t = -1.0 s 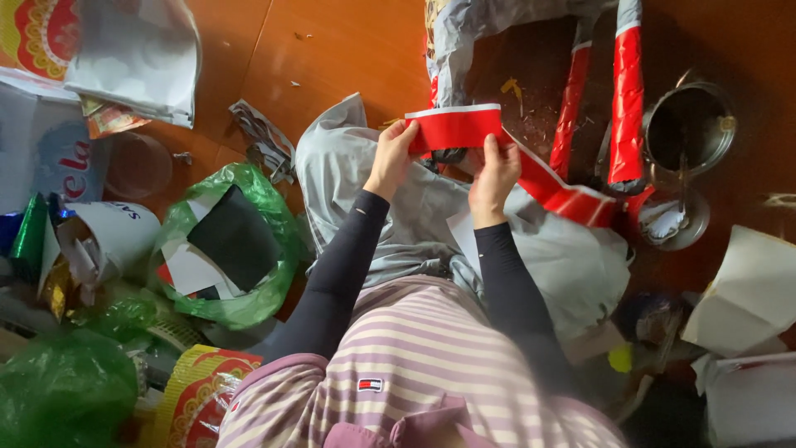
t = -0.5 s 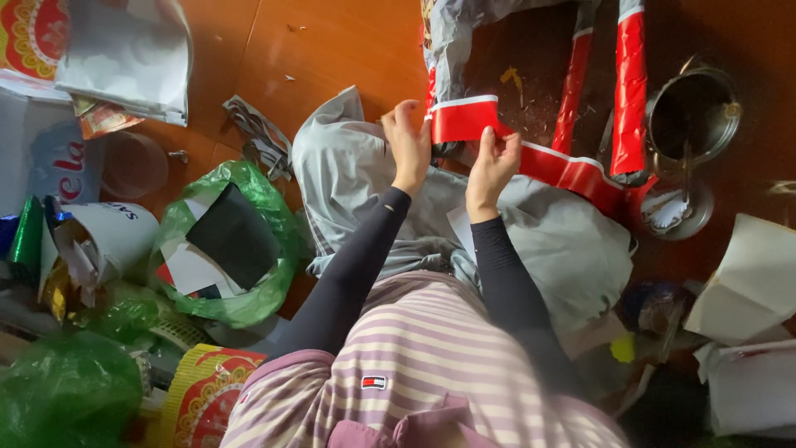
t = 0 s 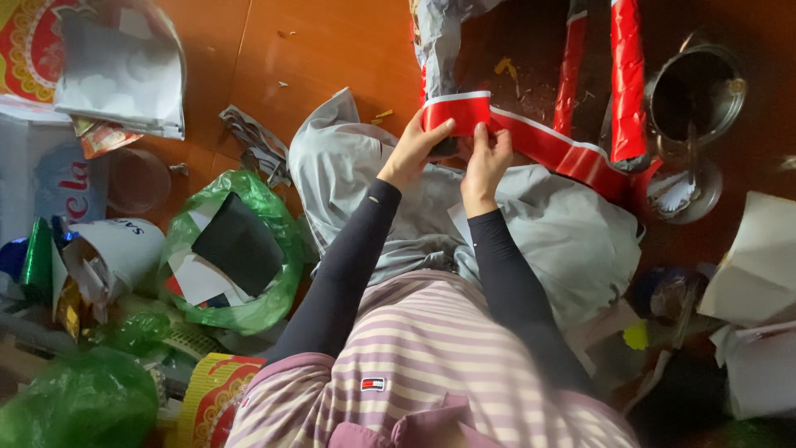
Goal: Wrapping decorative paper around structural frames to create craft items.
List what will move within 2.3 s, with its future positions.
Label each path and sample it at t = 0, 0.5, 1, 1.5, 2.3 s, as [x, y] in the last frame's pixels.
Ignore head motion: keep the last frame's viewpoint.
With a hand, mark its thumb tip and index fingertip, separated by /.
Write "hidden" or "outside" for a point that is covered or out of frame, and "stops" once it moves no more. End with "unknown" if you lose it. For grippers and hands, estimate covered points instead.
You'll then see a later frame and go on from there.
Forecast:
red paper strip with white edge: [512, 129] [530, 136] [539, 134] [372, 96] [511, 96]
four-legged craft frame wrapped in grey and red paper: [498, 4] outside outside outside outside
left hand: [450, 119]/[451, 110] [436, 109]/[450, 99] [434, 115]/[436, 96] [350, 75]/[302, 56] [446, 118]/[438, 103]
right hand: [485, 124]/[482, 126] [441, 119]/[475, 84] [440, 105]/[433, 106] [445, 99]/[443, 90] [465, 107]/[457, 103]

